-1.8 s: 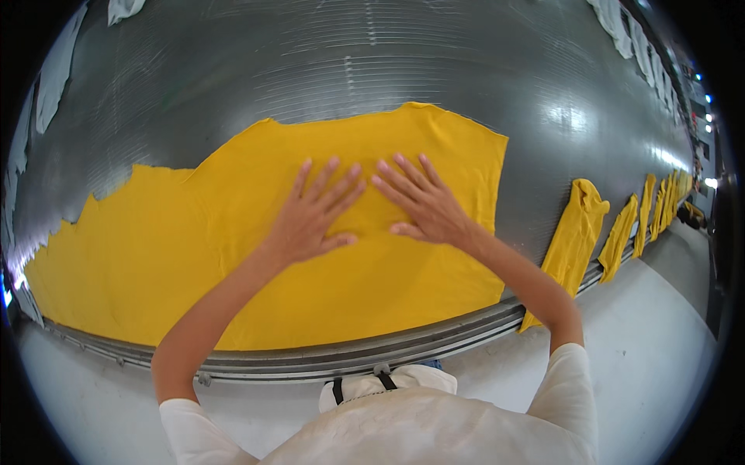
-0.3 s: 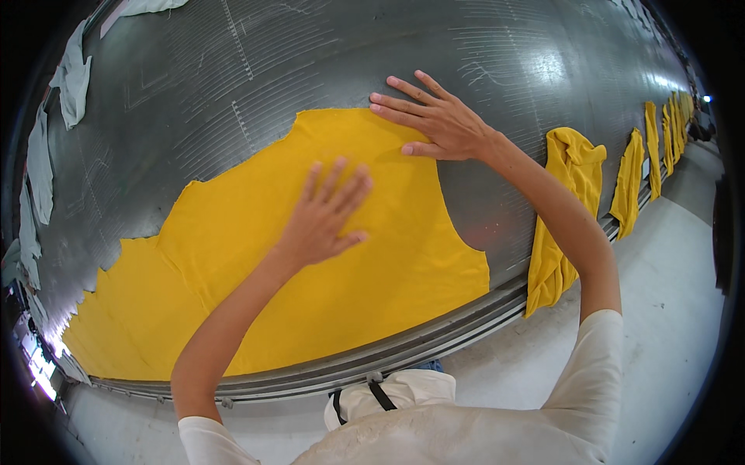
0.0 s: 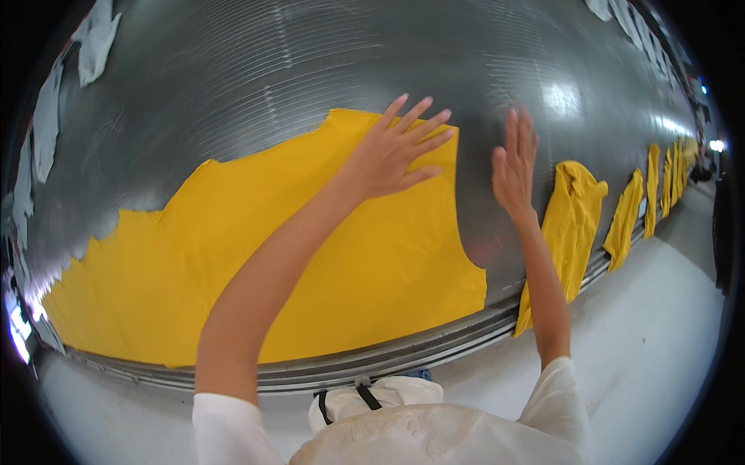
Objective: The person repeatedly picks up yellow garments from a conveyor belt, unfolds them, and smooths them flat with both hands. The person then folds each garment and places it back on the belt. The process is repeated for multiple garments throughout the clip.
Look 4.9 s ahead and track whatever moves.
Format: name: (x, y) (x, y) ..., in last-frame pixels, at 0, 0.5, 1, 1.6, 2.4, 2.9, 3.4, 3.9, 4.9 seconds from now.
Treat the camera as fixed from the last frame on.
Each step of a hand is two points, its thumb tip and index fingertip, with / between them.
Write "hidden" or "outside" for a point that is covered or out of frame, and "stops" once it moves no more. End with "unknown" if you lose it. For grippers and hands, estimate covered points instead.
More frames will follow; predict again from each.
yellow sleeveless garment: (332, 238) (306, 246) (295, 249) (286, 256) (285, 250) (294, 250) (304, 254) (307, 250) (332, 239)
left hand: (439, 177)/(453, 135) (380, 279)/(381, 235) (192, 215)/(165, 201) (163, 219)/(167, 223) (224, 214)/(187, 189) (264, 175)/(217, 149) (282, 240)/(262, 181) (310, 144)/(296, 79) (383, 328)/(400, 296)
right hand: (494, 146)/(512, 111) (509, 154)/(517, 127) (509, 149)/(520, 127) (223, 155)/(223, 148) (267, 158)/(266, 150) (267, 152)/(265, 147) (353, 167)/(354, 128) (356, 192)/(374, 144) (481, 280)/(496, 271)

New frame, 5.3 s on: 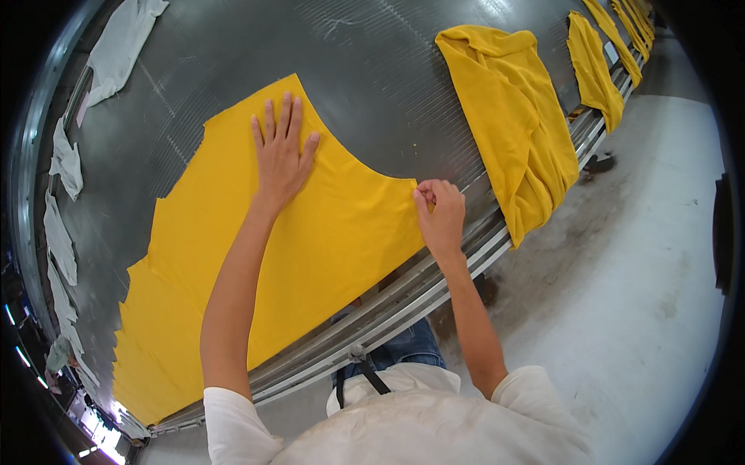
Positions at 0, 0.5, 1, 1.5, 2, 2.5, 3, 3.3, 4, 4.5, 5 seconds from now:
yellow sleeveless garment: (279, 221) (287, 213) (291, 215) (293, 212) (265, 239) (236, 265) (237, 275) (266, 257) stops
left hand: (312, 138)/(296, 102) (362, 257)/(358, 209) (375, 163)/(368, 115) (385, 192)/(350, 150) (443, 273)/(437, 224) (204, 282)/(180, 282) (258, 275)/(224, 266) (360, 271)/(339, 245) (274, 282)/(248, 269) (283, 270)/(248, 263) (403, 241)/(377, 229)
right hand: (418, 196)/(424, 188) (424, 186)/(427, 186) (423, 187)/(428, 180) (430, 190)/(436, 176) (444, 199)/(449, 185) (303, 200)/(294, 174) (299, 240)/(280, 205) (362, 277)/(349, 247) (455, 285)/(454, 278) (438, 325)/(440, 325) (470, 307)/(468, 310)

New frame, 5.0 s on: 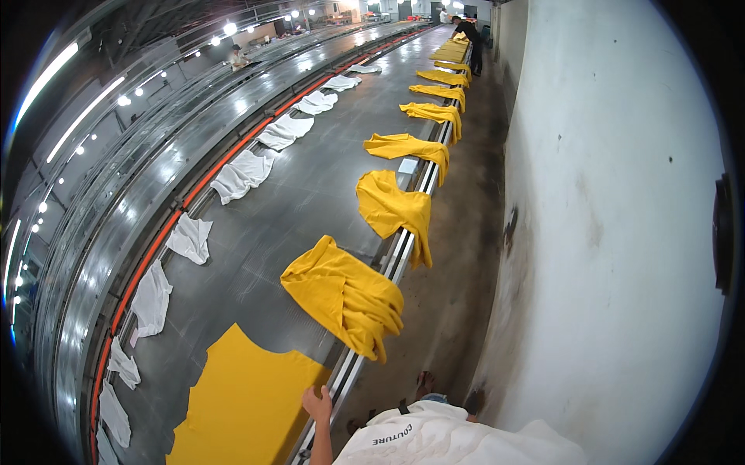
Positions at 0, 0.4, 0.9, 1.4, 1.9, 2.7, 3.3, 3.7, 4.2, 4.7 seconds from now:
yellow sleeveless garment: (346, 294) (346, 294) (344, 299) (301, 255) (298, 262) (271, 276) (247, 264) (293, 298) (305, 305) (299, 306)
left hand: (327, 388)/(315, 388) (353, 347)/(352, 357) (328, 325)/(326, 327) (250, 347)/(257, 331) (211, 427)/(199, 397) (173, 343)/(165, 339) (189, 357)/(179, 353) (283, 397)/(269, 395) (335, 383)/(337, 389) (279, 406)/(285, 408)
right hand: (457, 419)/(462, 422) (441, 332)/(444, 335) (387, 310)/(394, 310) (364, 215)/(356, 223) (419, 141)/(393, 144) (301, 149)/(297, 140) (305, 162)/(296, 155) (367, 218)/(357, 213) (378, 304)/(375, 302) (354, 256)/(360, 255)

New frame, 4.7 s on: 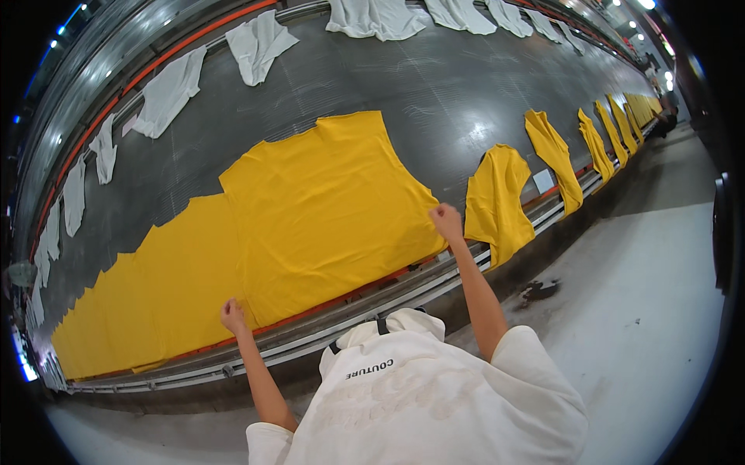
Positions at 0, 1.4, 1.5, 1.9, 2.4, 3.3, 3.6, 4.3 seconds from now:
left hand: (233, 296)/(238, 298) (225, 309)/(232, 308) (226, 310)/(233, 310) (229, 313)/(235, 311) (244, 310)/(248, 311) (250, 315)/(251, 318) stops
right hand: (423, 214)/(428, 216) (461, 209)/(462, 209) (461, 210)/(462, 210) (463, 213)/(463, 213) (455, 219)/(456, 218) (449, 221)/(451, 221) (452, 217)/(453, 217) (446, 224)/(449, 218)

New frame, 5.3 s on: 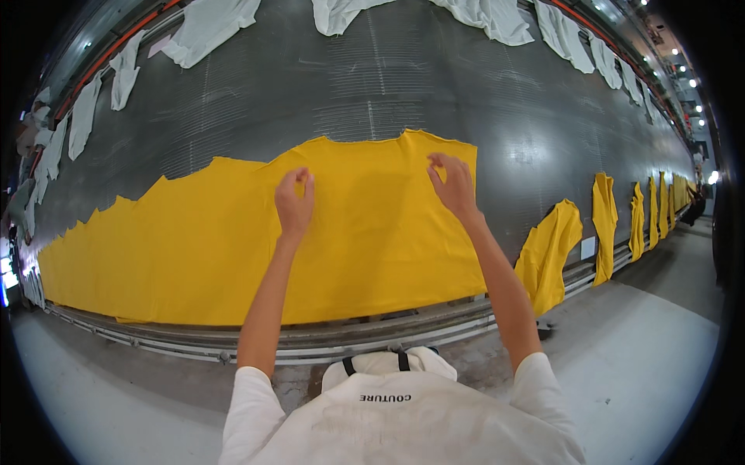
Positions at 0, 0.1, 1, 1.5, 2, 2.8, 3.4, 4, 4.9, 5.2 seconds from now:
yellow sleeveless garment: (372, 230) (374, 228) (373, 218) (371, 226) (371, 221) (386, 214) (395, 213) (389, 213) (403, 215) (396, 220)
left hand: (312, 177)/(307, 172) (318, 151)/(314, 144) (316, 135)/(312, 135) (368, 221)/(373, 185) (371, 169)/(368, 134) (412, 144)/(413, 116) (408, 127)/(401, 127) (442, 180)/(442, 148) (466, 170)/(466, 136) (454, 218)/(457, 181)
right hand: (432, 169)/(432, 159) (420, 144)/(420, 133) (422, 125)/(423, 124) (389, 213)/(377, 183) (379, 178)/(369, 145) (478, 161)/(488, 143) (473, 148)/(476, 150) (492, 152)/(498, 143) (521, 202)/(530, 198) (522, 199)/(529, 196)

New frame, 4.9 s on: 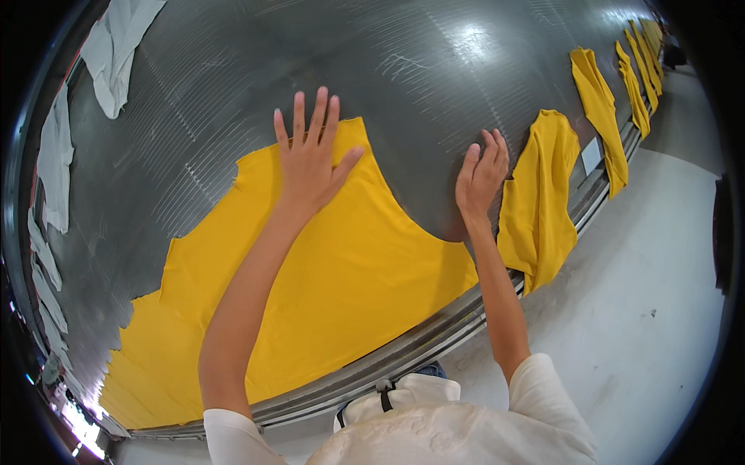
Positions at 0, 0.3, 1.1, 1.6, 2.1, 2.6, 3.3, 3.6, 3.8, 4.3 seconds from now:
yellow sleeveless garment: (309, 267) (311, 273) (314, 269) (308, 274) (317, 279) (299, 273) (280, 290) (275, 291) (263, 302) (270, 297)
left hand: (362, 156)/(336, 106) (377, 235)/(356, 180) (427, 333)/(436, 299) (365, 268)/(346, 233) (415, 333)/(430, 299) (467, 273)/(474, 238) (176, 305)/(174, 308) (174, 291)/(166, 293) (201, 284)/(169, 284) (209, 210)/(169, 203)
right hand: (474, 148)/(486, 133) (474, 145)/(484, 131) (504, 149)/(487, 140) (454, 244)/(460, 237) (461, 239)/(465, 234) (487, 281)/(493, 270) (232, 247)/(222, 233) (227, 286)/(210, 273) (274, 269)/(263, 255) (314, 264)/(307, 251)

